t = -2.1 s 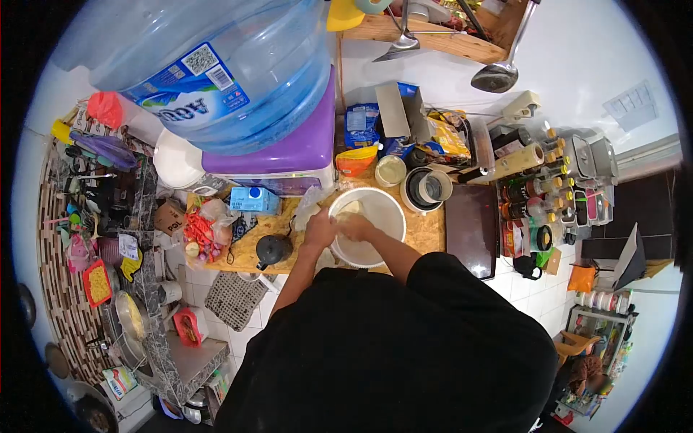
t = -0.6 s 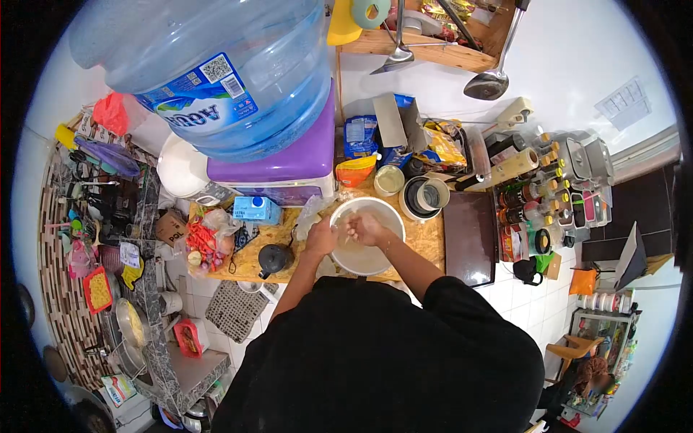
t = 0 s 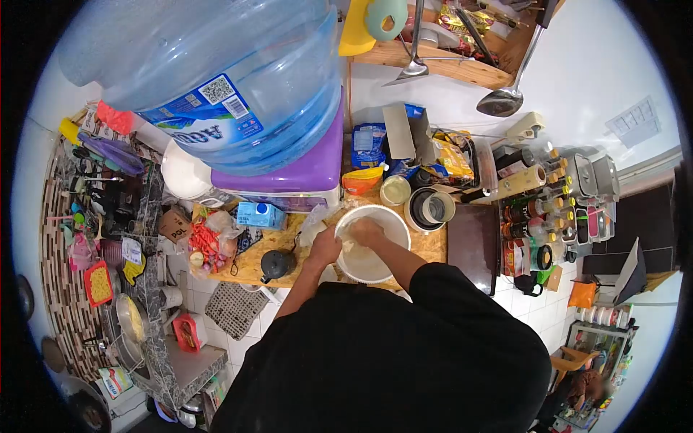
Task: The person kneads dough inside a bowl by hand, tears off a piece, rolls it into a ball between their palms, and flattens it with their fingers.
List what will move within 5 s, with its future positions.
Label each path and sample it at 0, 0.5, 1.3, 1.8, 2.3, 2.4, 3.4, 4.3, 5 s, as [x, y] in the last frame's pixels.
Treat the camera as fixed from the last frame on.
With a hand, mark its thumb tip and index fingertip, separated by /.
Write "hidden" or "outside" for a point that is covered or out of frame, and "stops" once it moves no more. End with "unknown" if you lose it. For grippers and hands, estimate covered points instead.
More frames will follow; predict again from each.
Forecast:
right hand: [351, 230]/[359, 231] [356, 237]/[360, 240] [345, 251]/[349, 249] [344, 252]/[347, 256] [353, 254]/[357, 251] [354, 255]/[357, 250] [364, 244]/[368, 236] [360, 246]/[360, 234] [371, 254]/[362, 243]

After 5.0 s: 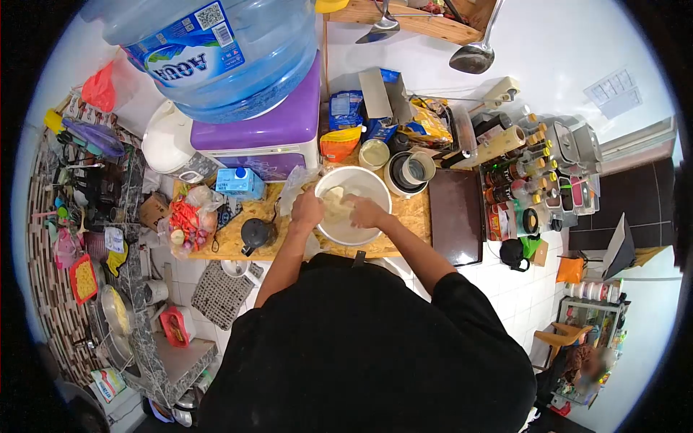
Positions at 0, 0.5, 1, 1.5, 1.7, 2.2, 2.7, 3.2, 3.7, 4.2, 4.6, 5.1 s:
left hand: [319, 198]/[313, 190] [318, 197]/[313, 191] [317, 198]/[311, 192] [318, 198]/[313, 192] [318, 200]/[309, 189] [321, 200]/[309, 185] [335, 192]/[339, 187] [337, 193]/[336, 181] [347, 200]/[344, 186] [347, 197]/[348, 186] stops
right hand: [353, 217]/[343, 207] [346, 209]/[350, 206] [346, 202]/[347, 202] [350, 189]/[352, 189] [346, 190]/[344, 188] [345, 186]/[345, 180] [345, 186]/[343, 182] [349, 187]/[350, 179] [356, 186]/[352, 185] [353, 190]/[347, 183] [361, 182]/[360, 187] [358, 186]/[351, 186]

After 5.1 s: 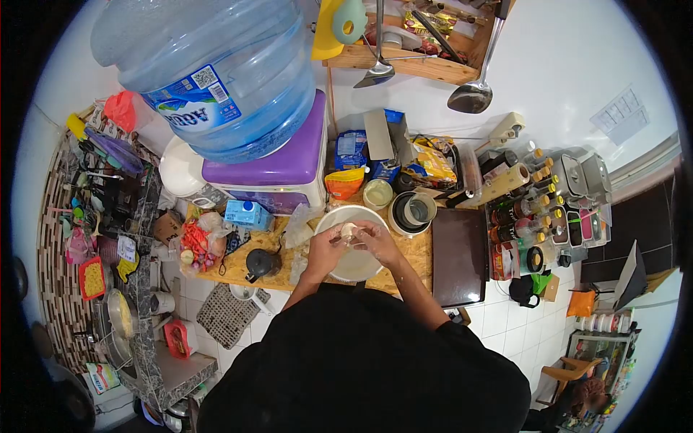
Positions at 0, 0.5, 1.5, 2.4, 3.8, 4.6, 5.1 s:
left hand: [348, 237]/[348, 222] [347, 238]/[346, 224] [351, 240]/[348, 224] [350, 246]/[346, 231] [341, 233]/[336, 218] [337, 210]/[344, 202] [324, 221]/[356, 207]
right hand: [357, 226]/[351, 226] [362, 222]/[354, 222] [355, 234]/[351, 230] [354, 232]/[353, 231] [346, 229]/[342, 224] [354, 224]/[354, 215] [337, 228]/[344, 195]

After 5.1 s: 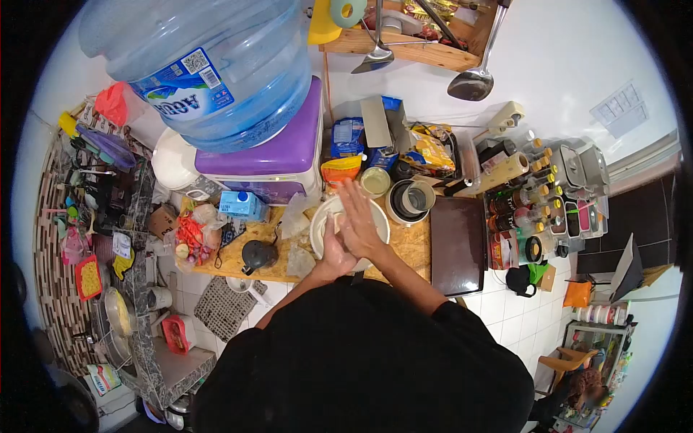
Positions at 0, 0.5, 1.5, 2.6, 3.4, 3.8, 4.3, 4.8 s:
small piece of dough: hidden hidden hidden hidden hidden [342, 228] [346, 230] [351, 214]
left hand: [322, 210]/[354, 195] [314, 213]/[339, 194] [319, 205]/[346, 193] [309, 215]/[331, 190] [314, 198]/[342, 184] [324, 194]/[337, 186] [335, 199]/[342, 194] [350, 220]/[350, 208]
right hand: [335, 217]/[341, 184] [328, 236]/[330, 199] [334, 218]/[339, 191] [331, 229]/[332, 199] [344, 214]/[347, 187] [350, 210]/[345, 191] [346, 234]/[341, 215] [359, 215]/[357, 205]

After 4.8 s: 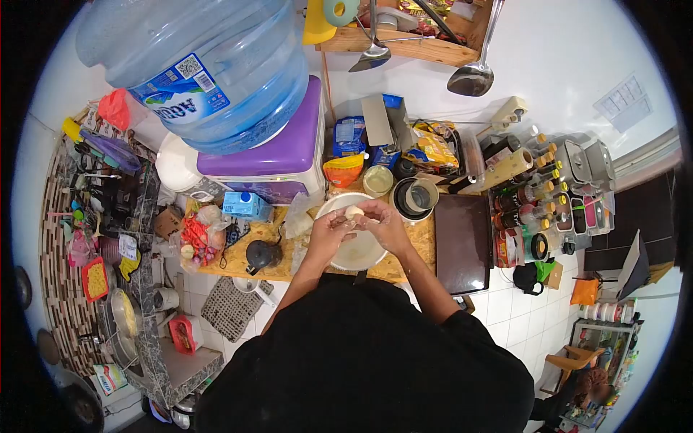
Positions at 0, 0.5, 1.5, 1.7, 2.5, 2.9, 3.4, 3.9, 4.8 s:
right hand: [360, 213]/[358, 204] [360, 220]/[355, 214] [362, 216]/[356, 211] [360, 219]/[356, 214] [361, 217]/[357, 211] [362, 220]/[358, 214] [363, 220]/[359, 217] stops

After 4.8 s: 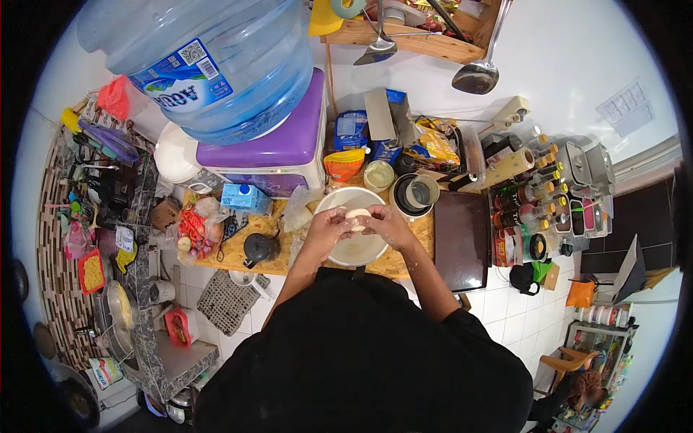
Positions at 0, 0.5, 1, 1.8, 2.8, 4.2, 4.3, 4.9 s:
left hand: [350, 218]/[352, 211] [352, 218]/[355, 213] [332, 196]/[344, 190] [322, 197]/[343, 180] [358, 219]/[358, 169] [349, 202]/[359, 157] unknown
right hand: [361, 216]/[358, 216] [362, 214]/[359, 215] [359, 211]/[357, 208] [343, 212]/[339, 181] [386, 178]/[367, 158] [388, 201]/[361, 172] [385, 198]/[361, 172] [396, 178]/[378, 155]

